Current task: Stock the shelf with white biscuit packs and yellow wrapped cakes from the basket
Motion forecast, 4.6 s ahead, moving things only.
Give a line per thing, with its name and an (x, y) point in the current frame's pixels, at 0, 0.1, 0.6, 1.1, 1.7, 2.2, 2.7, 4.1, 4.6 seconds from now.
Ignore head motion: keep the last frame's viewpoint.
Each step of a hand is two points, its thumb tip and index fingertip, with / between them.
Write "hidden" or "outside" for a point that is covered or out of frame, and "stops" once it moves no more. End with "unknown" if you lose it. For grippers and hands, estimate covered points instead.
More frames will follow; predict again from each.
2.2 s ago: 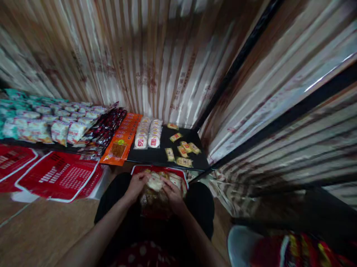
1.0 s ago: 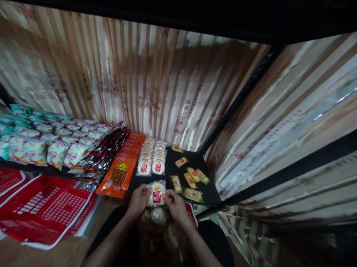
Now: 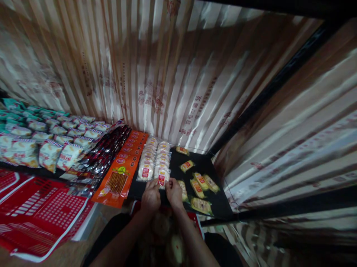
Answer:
white biscuit pack with red label: hidden hidden hidden hidden (164, 253) (165, 236) (158, 218) (162, 181) (162, 177)
left hand: (157, 192)/(161, 185) (157, 193)/(162, 185) (164, 252)/(171, 248) (163, 256)/(166, 254) (157, 244)/(159, 251) (158, 221)/(160, 220) (154, 217)/(153, 215) (156, 184)/(155, 178) (157, 181)/(155, 174)
right hand: (168, 181)/(167, 181) (168, 182)/(168, 179) (172, 241)/(169, 233) (176, 262)/(171, 258) (166, 260)/(160, 248) (166, 236)/(166, 225) (165, 221)/(165, 211) (165, 186)/(168, 179) (164, 183)/(169, 177)

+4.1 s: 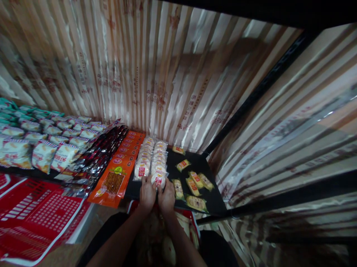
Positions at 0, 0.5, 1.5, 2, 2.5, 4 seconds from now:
white biscuit pack with red label: hidden hidden hidden hidden (161, 237) (140, 176)
left hand: (153, 183)/(152, 177) (154, 180)/(152, 173) (160, 262)/(166, 255) unknown
right hand: (162, 185)/(165, 178) (161, 182)/(165, 176) (172, 262)/(170, 258) (175, 254)/(172, 253) unknown

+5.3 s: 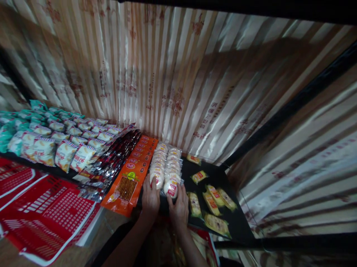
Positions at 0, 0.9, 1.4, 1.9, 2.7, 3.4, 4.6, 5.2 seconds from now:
white biscuit pack with red label: hidden hidden hidden hidden (181, 260) (170, 237) (154, 184) (154, 184)
left hand: (156, 188)/(155, 177) (158, 185)/(156, 174) (169, 242)/(174, 235) outside outside/(175, 253) (165, 250)/(159, 225) (153, 194)/(152, 182) (157, 201)/(153, 191)
right hand: (170, 193)/(178, 184) (171, 194)/(178, 184) (194, 250)/(189, 237) (198, 259)/(191, 240) (196, 265)/(188, 252) (179, 251)/(175, 245) (170, 202)/(167, 190) (183, 241)/(177, 229)

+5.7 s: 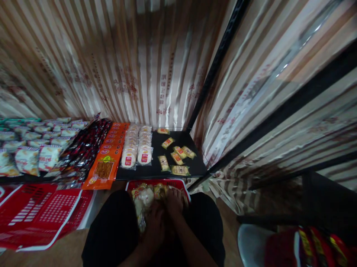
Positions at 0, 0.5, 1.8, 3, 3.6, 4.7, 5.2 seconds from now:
white biscuit pack with red label: hidden hidden (145, 184) (129, 167) (128, 163) (129, 158) (129, 158)
left hand: (161, 221)/(165, 211) (152, 211)/(158, 207) (139, 194)/(137, 192) (129, 179)/(128, 167) (130, 175)/(129, 164) (130, 169)/(131, 159) (129, 169)/(131, 160)
right hand: (171, 197)/(169, 190) (171, 193)/(170, 197) (147, 187)/(149, 184) (135, 165)/(136, 161) (145, 161)/(144, 153) stops

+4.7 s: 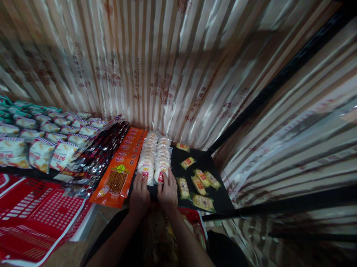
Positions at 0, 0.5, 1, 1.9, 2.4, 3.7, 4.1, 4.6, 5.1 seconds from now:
white biscuit pack with red label: hidden hidden hidden (156, 224) (163, 242) (156, 232) (162, 201) (161, 183) (161, 181)
left hand: (145, 188)/(147, 177) (144, 188)/(147, 178) (155, 229)/(161, 219) (151, 240)/(154, 234) (158, 231)/(163, 222) (152, 237)/(152, 229) (154, 208)/(152, 196) (156, 204)/(162, 191) (156, 200)/(162, 188)
right hand: (162, 183)/(163, 172) (162, 182)/(162, 173) (170, 237)/(165, 227) (166, 245)/(160, 238) (164, 244)/(161, 236) (161, 232)/(162, 218) (167, 207)/(167, 201) (166, 188)/(166, 184) (167, 188)/(169, 178)

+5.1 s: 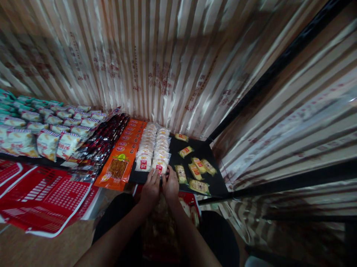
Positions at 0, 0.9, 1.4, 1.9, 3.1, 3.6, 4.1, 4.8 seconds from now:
white biscuit pack with red label: hidden (157, 200) (157, 200) (159, 208) (143, 192) (140, 174) (142, 168) (145, 162)
left hand: (155, 185)/(161, 174) (150, 212)/(153, 201) (151, 214)/(157, 204) (150, 208)/(153, 202) (135, 194)/(134, 192) (141, 179)/(141, 169) (142, 173)/(142, 164) (143, 168)/(145, 159)
right hand: (165, 174)/(168, 165) (161, 213)/(160, 201) (156, 213)/(159, 203) (162, 213)/(160, 204) (149, 194)/(151, 192) (147, 172)/(146, 171) (157, 170)/(160, 160) (157, 170)/(161, 161)

